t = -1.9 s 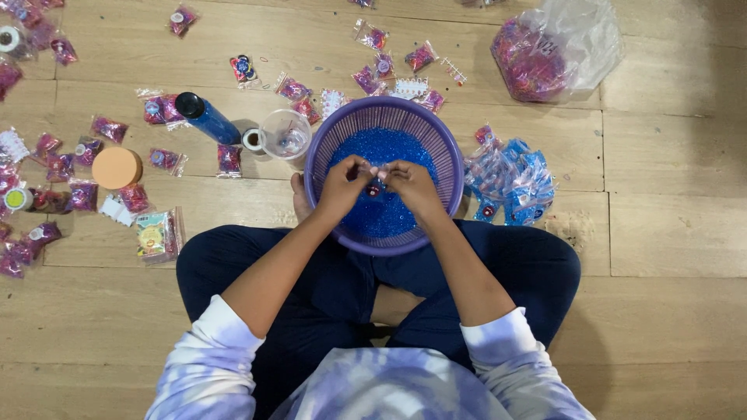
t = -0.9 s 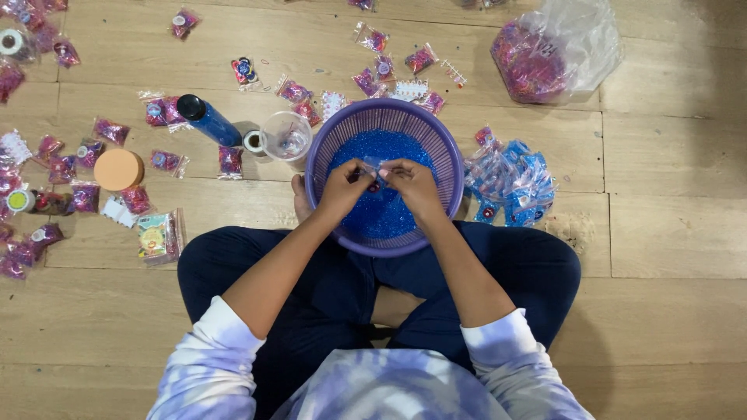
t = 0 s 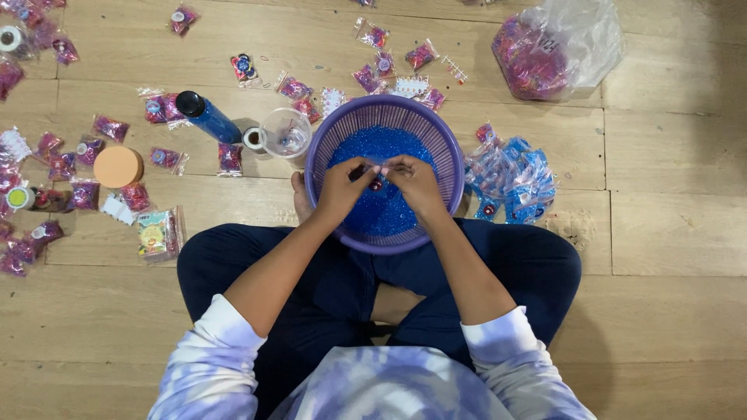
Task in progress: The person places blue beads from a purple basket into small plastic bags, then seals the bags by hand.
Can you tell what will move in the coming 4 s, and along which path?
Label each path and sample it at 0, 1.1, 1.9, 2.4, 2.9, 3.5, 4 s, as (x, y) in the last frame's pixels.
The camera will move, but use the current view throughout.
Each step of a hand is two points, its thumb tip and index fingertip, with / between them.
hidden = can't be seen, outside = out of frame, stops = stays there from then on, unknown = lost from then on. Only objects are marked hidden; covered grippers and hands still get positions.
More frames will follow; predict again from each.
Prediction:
small bag of blue beads with red sticker: (376, 180) (374, 180) (386, 169) (386, 170) (388, 170) (378, 177) (377, 179)
left hand: (375, 167)/(377, 167) (371, 166)/(368, 172) (388, 182)/(382, 174) (390, 189)/(381, 165) (393, 195)/(381, 162) (376, 170)/(375, 163) (374, 166)/(370, 168)
right hand: (381, 173)/(382, 163) (385, 165)/(381, 167) (400, 155)/(392, 156) (402, 152)/(393, 153) (404, 153)/(396, 153) (388, 159)/(383, 159) (380, 167)/(383, 162)

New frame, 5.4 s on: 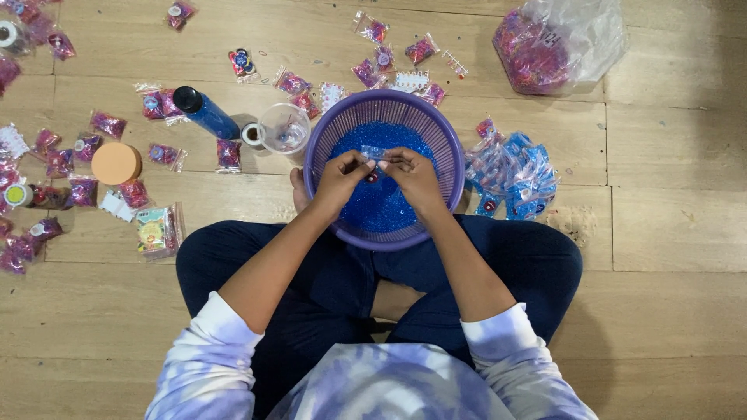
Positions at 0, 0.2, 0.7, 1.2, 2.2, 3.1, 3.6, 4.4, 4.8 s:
small bag of blue beads with red sticker: (371, 167) (375, 170) (374, 173) (387, 162) (463, 162) (591, 161) (576, 129) (565, 123) (556, 123)
left hand: (378, 164)/(374, 169) (376, 166)/(371, 171) (374, 164)/(370, 165) (388, 179)/(384, 169) (467, 173)/(461, 153) (591, 168)/(590, 167) (563, 122)/(565, 122) (543, 124)/(543, 126) (551, 130)/(541, 131)
right hand: (379, 164)/(382, 155) (382, 165)/(382, 156) (380, 162)/(380, 161) (401, 146)/(394, 147) (481, 147)/(476, 141) (655, 161)/(664, 146) (677, 151)/(695, 138) (729, 166)/(735, 158) (729, 163)/(736, 156)

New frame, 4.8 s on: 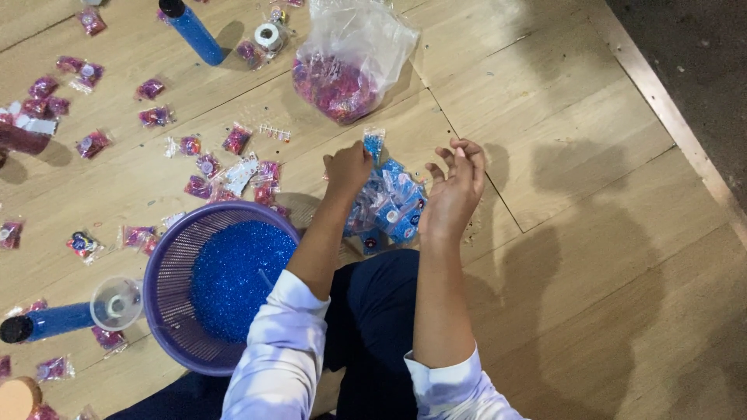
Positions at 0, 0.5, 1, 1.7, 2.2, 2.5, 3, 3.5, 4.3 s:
small bag of blue beads with red sticker: (372, 146) (377, 151) (380, 131) hidden hidden hidden hidden hidden hidden
left hand: (369, 155)/(363, 160) (374, 133)/(372, 128) (374, 135)/(373, 132) (316, 213)/(312, 205) outside (115, 379)/(102, 355) (103, 337)/(117, 333) (95, 335)/(114, 333) (129, 360)/(138, 340)
right hand: (458, 153)/(457, 146) (431, 150)/(427, 144) (431, 154)/(427, 149) (428, 158)/(424, 153) (326, 218)/(329, 196) (274, 260)/(258, 248) (284, 250)/(274, 243) (284, 252)/(275, 244) (165, 337)/(173, 296)

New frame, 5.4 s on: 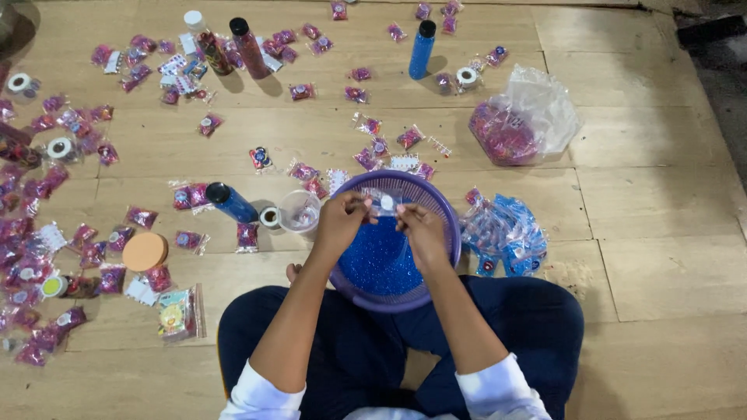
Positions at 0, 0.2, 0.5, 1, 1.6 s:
left hand: (367, 204)/(369, 202) (374, 207)/(375, 205) (374, 212)/(373, 216) (391, 220)/(381, 226) (381, 220)/(374, 227)

